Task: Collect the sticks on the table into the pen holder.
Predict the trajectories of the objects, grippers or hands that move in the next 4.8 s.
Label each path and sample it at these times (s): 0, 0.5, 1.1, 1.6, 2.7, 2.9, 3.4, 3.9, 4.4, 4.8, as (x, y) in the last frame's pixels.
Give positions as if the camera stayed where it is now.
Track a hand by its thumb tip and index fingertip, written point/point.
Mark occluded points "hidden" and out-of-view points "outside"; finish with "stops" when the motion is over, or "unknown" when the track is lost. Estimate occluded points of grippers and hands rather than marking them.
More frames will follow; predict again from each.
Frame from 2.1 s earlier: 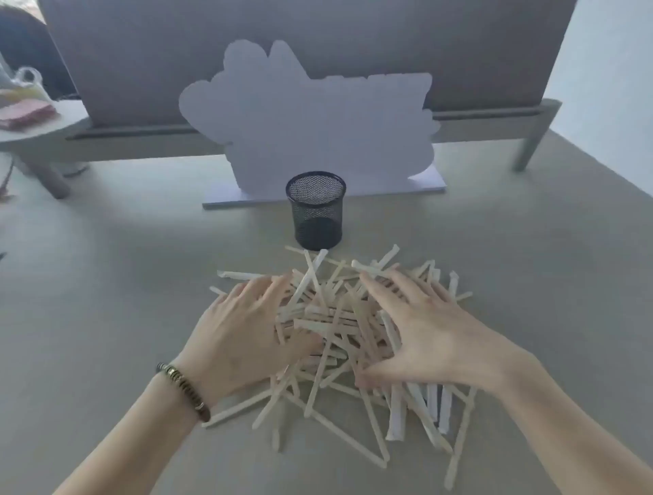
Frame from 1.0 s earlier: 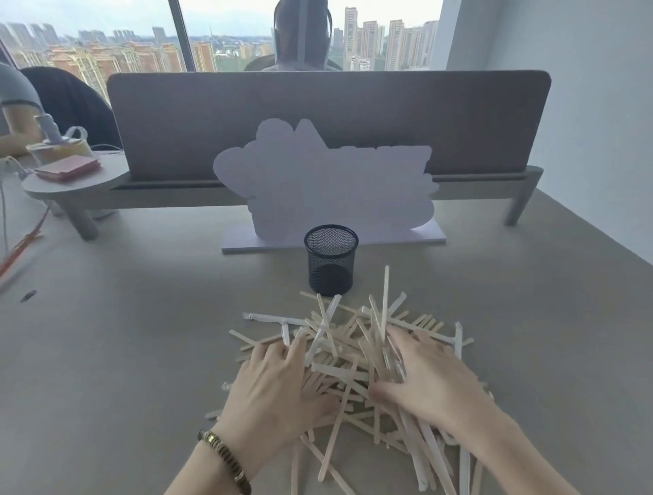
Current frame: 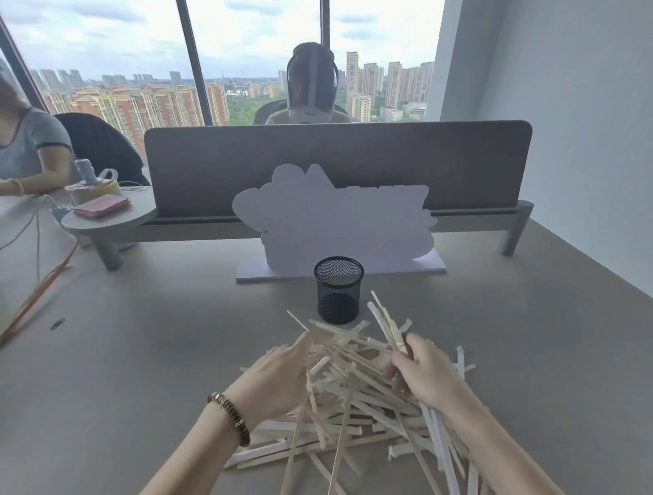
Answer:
bunch of wooden and paper-wrapped sticks: (298, 365) (297, 358) (290, 339) (300, 304) (299, 347) (300, 347) (298, 348) (296, 343) (287, 348) (286, 301)
bunch of wooden and paper-wrapped sticks: (402, 352) (416, 337) (424, 324) (434, 285) (421, 312) (412, 327) (409, 338) (409, 339) (413, 346) (413, 307)
left hand: (301, 361)/(319, 337) (316, 362)/(300, 353) (305, 330)/(283, 359) (315, 307)/(298, 332) (324, 317)/(296, 350) (323, 318)/(296, 350) (321, 314)/(299, 359) (305, 317)/(309, 325) (291, 328)/(285, 346) (281, 282)/(282, 287)
right hand: (395, 352)/(388, 356) (394, 331)/(397, 350) (411, 296)/(398, 325) (417, 261)/(430, 300) (391, 267)/(410, 293) (375, 286)/(395, 314) (393, 298)/(389, 340) (404, 316)/(391, 322) (398, 326)/(412, 347) (406, 285)/(410, 304)

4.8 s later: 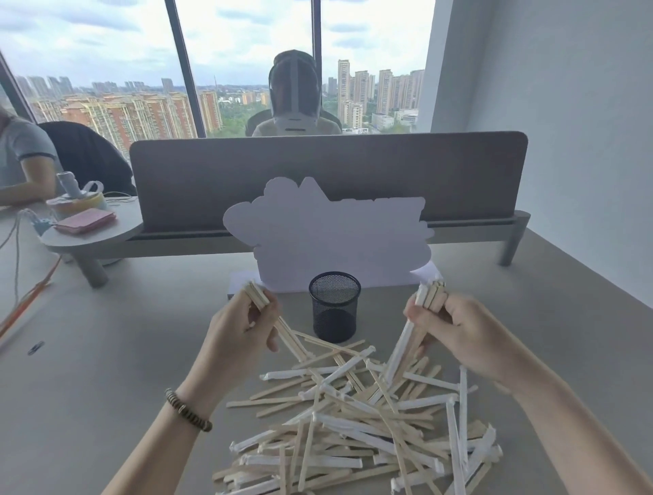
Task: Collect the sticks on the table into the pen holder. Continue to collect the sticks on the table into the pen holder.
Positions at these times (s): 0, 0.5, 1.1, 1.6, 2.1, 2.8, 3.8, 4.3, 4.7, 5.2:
bunch of wooden and paper-wrapped sticks: (279, 322) (299, 256) (314, 276) (330, 292) (330, 292) hidden hidden hidden hidden hidden
bunch of wooden and paper-wrapped sticks: (413, 329) (364, 251) (348, 276) (343, 292) (343, 292) hidden hidden hidden hidden hidden
small bunch of wooden sticks: hidden hidden hidden hidden hidden hidden hidden (297, 395) (291, 384) (288, 358)
bunch of wooden and paper-wrapped sticks: hidden hidden hidden hidden hidden hidden hidden (378, 384) (377, 366) (377, 335)
left hand: (274, 303)/(274, 309) (297, 242)/(296, 247) (315, 263)/(310, 268) (311, 274)/(309, 266) (316, 407)/(312, 348) (318, 431)/(313, 366) (309, 427)/(314, 376) (314, 409)/(318, 383) (298, 388)/(301, 384) (292, 352)/(282, 368)
right hand: (406, 306)/(410, 326) (365, 230)/(370, 242) (341, 258)/(354, 266) (353, 250)/(348, 258) (367, 387)/(368, 327) (377, 432)/(372, 342) (378, 411)/(369, 372) (393, 385)/(377, 380) (398, 369)/(377, 367) (371, 345)/(379, 349)

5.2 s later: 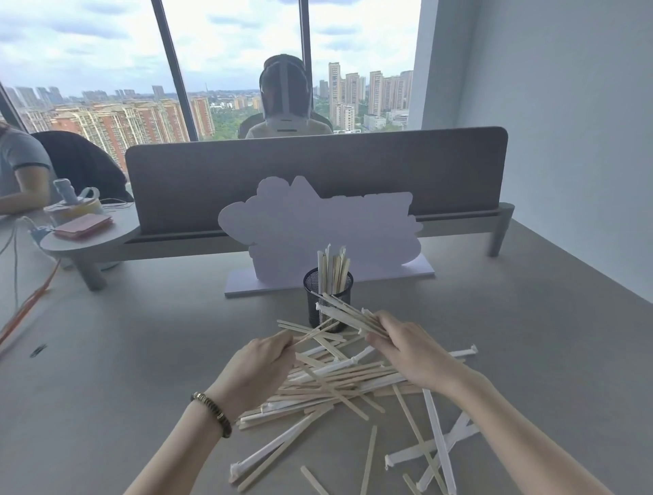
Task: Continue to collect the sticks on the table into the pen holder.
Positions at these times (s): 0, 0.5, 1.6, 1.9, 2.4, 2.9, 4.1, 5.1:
small bunch of wooden sticks: (286, 349) (286, 341) (291, 339) (291, 341) (286, 342) (282, 330) (284, 337) (274, 314)
bunch of wooden and paper-wrapped sticks: (369, 325) (396, 296) (390, 325) (393, 322) (395, 320) (396, 314) (388, 328) (393, 289)
left hand: (289, 344)/(280, 358) (307, 346)/(306, 354) (311, 313)/(297, 357) (315, 317)/(291, 352) (310, 320)/(288, 354) (298, 305)/(280, 345) (286, 307)/(295, 320) (271, 300)/(271, 307)
right hand: (364, 334)/(372, 337) (373, 293)/(405, 322) (364, 316)/(377, 335) (369, 308)/(382, 323) (373, 304)/(380, 332) (369, 298)/(386, 327) (379, 291)/(371, 305) (391, 264)/(396, 281)

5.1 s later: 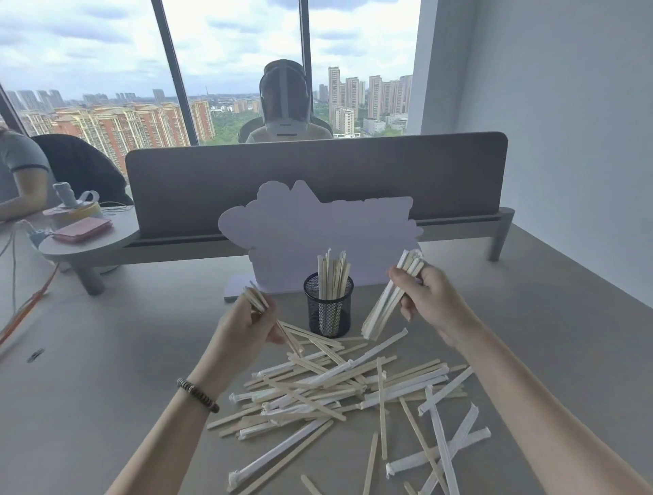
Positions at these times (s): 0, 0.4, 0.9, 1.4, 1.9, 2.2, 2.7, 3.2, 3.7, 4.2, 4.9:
small bunch of wooden sticks: (273, 319) (280, 264) (296, 273) (309, 283) (313, 281) (314, 282) (318, 289) hidden hidden hidden hidden
bunch of wooden and paper-wrapped sticks: (393, 295) (365, 251) (345, 273) (339, 287) (339, 288) (339, 288) (339, 288) hidden hidden hidden hidden
left hand: (271, 305)/(270, 312) (278, 256)/(275, 251) (291, 267)/(288, 255) (294, 264)/(297, 259) (297, 256)/(302, 263) (303, 256)/(306, 262) (291, 283)/(301, 284) (314, 420)/(317, 347) (298, 414)/(306, 363) (300, 386)/(294, 377) (310, 381)/(294, 376)
right hand: (391, 270)/(396, 286) (369, 229)/(372, 240) (342, 254)/(352, 259) (352, 253)/(344, 247) (349, 257)/(348, 241) (353, 254)/(347, 239) (356, 263)/(355, 253) (400, 429)/(362, 350) (391, 414)/(365, 346) (383, 377)/(372, 359) (385, 363)/(382, 367)

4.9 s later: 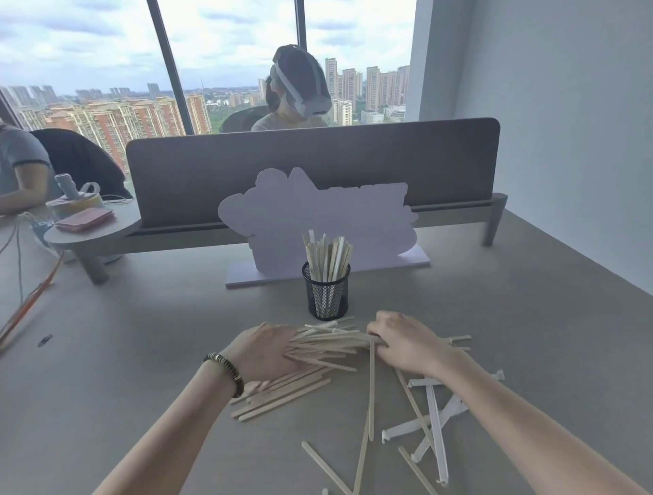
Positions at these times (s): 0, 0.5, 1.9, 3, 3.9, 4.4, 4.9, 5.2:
thick bunch of wooden and paper-wrapped sticks: (291, 352) (283, 345) (289, 324) (289, 318) (295, 322) (298, 325) (290, 317) (288, 314)
bunch of wooden and paper-wrapped sticks: (383, 339) (374, 316) (393, 286) (387, 319) (385, 322) (387, 321) (390, 325) (393, 319)
left hand: (309, 358)/(294, 353) (303, 347)/(287, 347) (309, 327)/(299, 341) (309, 316)/(292, 340) (320, 323)/(323, 325) (321, 317)/(310, 331) (315, 305)/(295, 325) (311, 296)/(295, 325)
right hand: (381, 340)/(378, 345) (373, 319)/(370, 321) (371, 281)/(383, 296) (359, 284)/(379, 309) (360, 294)/(370, 301) (370, 293)/(373, 288) (388, 285)/(376, 293) (388, 272)/(396, 298)

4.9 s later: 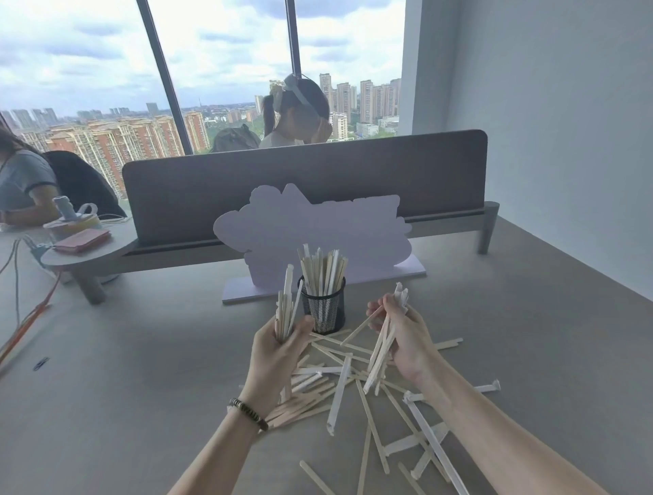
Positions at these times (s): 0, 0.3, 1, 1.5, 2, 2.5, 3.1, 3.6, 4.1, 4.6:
thick bunch of wooden and paper-wrapped sticks: (286, 333) (284, 330) (288, 346) (286, 344) (288, 346) (281, 345) (256, 290) (264, 264) (281, 260) (304, 281)
bunch of wooden and paper-wrapped sticks: (387, 338) (389, 332) (378, 340) (383, 338) (376, 336) (378, 290) (335, 268) (334, 285) stops
left hand: (310, 320)/(290, 341) (306, 311)/(291, 341) (308, 324)/(308, 340) (300, 311)/(301, 319) (292, 322)/(293, 331) (283, 321)/(272, 337) (251, 275)/(249, 285) (260, 250)/(261, 259) (278, 244)/(277, 254) (305, 264)/(288, 277)
right hand: (383, 297)/(372, 305) (382, 285)/(391, 311) (348, 310)/(364, 327) (358, 296)/(378, 323) (368, 312)/(368, 330) (376, 270)/(379, 278) (332, 253)/(342, 251) (320, 268)/(333, 245) (332, 258)/(331, 242) (369, 247)/(367, 241)

